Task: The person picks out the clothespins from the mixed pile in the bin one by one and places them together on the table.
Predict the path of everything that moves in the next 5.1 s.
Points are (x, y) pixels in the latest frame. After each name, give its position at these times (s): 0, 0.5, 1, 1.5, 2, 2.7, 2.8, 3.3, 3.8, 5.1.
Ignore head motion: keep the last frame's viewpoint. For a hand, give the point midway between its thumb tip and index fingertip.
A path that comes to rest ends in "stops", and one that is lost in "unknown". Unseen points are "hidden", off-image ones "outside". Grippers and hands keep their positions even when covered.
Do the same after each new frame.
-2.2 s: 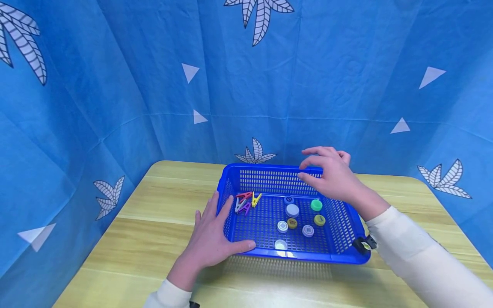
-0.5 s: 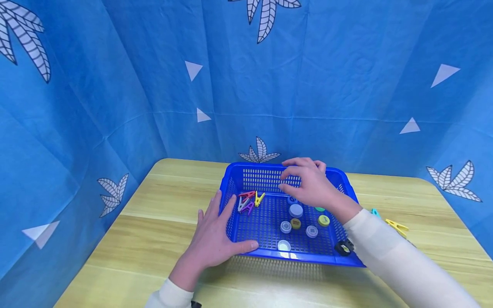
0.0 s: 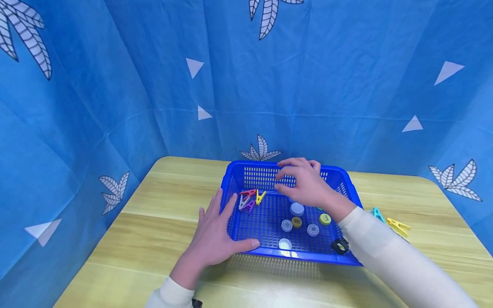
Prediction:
right hand: (276, 184) (272, 188) (269, 190) (267, 193) (266, 196) (264, 198) (264, 198) (263, 200) stops

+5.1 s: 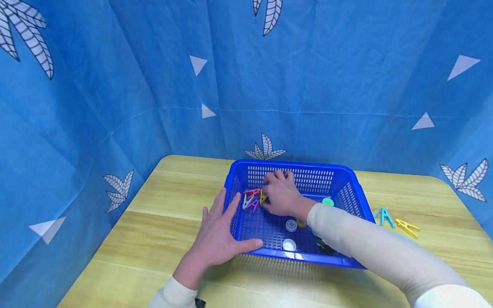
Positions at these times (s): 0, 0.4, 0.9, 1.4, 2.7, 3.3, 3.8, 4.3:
yellow clothespin: (263, 197) (263, 197) (264, 197) (264, 195) (269, 188) (277, 186) (286, 183) (292, 181)
right hand: (264, 201) (265, 201) (265, 201) (266, 199) (270, 191) (278, 189) (285, 186) (293, 185)

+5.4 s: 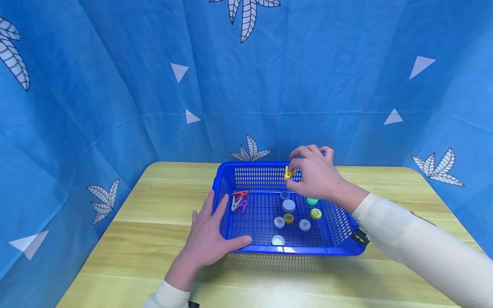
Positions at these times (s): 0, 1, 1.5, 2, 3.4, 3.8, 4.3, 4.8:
yellow clothespin: (289, 174) (310, 174) (320, 174) (328, 176) (348, 178) (353, 179) (355, 182) (354, 185)
right hand: (291, 178) (311, 178) (320, 178) (329, 180) (347, 181) (353, 182) (353, 184) (352, 187)

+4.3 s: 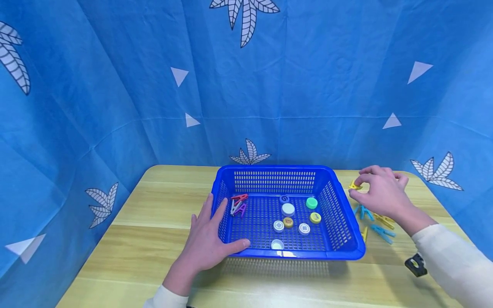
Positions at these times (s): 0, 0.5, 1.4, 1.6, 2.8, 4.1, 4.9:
yellow clothespin: (354, 187) (353, 189) (352, 194) (352, 193) (351, 195) stops
right hand: (352, 188) (351, 191) (348, 195) (348, 195) (344, 196) (344, 198) (348, 189)

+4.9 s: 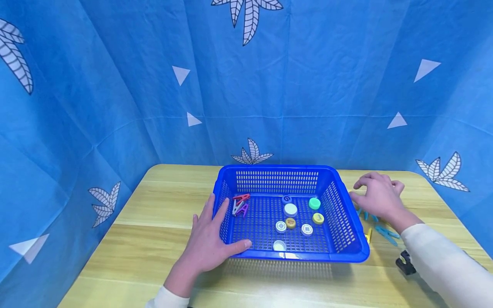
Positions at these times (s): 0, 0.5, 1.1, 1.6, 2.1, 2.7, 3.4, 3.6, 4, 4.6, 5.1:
right hand: (352, 190) (354, 184) (353, 179) (345, 177) (338, 175) (330, 170) (321, 163) (318, 163) (314, 164) (306, 166) (299, 168)

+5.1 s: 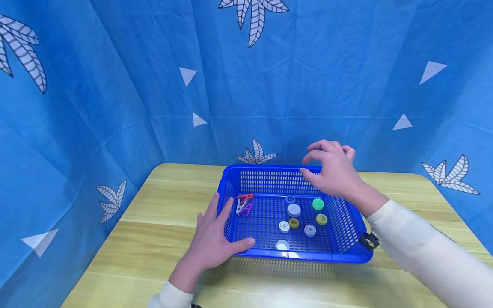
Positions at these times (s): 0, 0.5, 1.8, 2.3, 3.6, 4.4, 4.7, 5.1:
right hand: (303, 168) (297, 170) (281, 177) (276, 180) (266, 188) (260, 194) (257, 197) (255, 200)

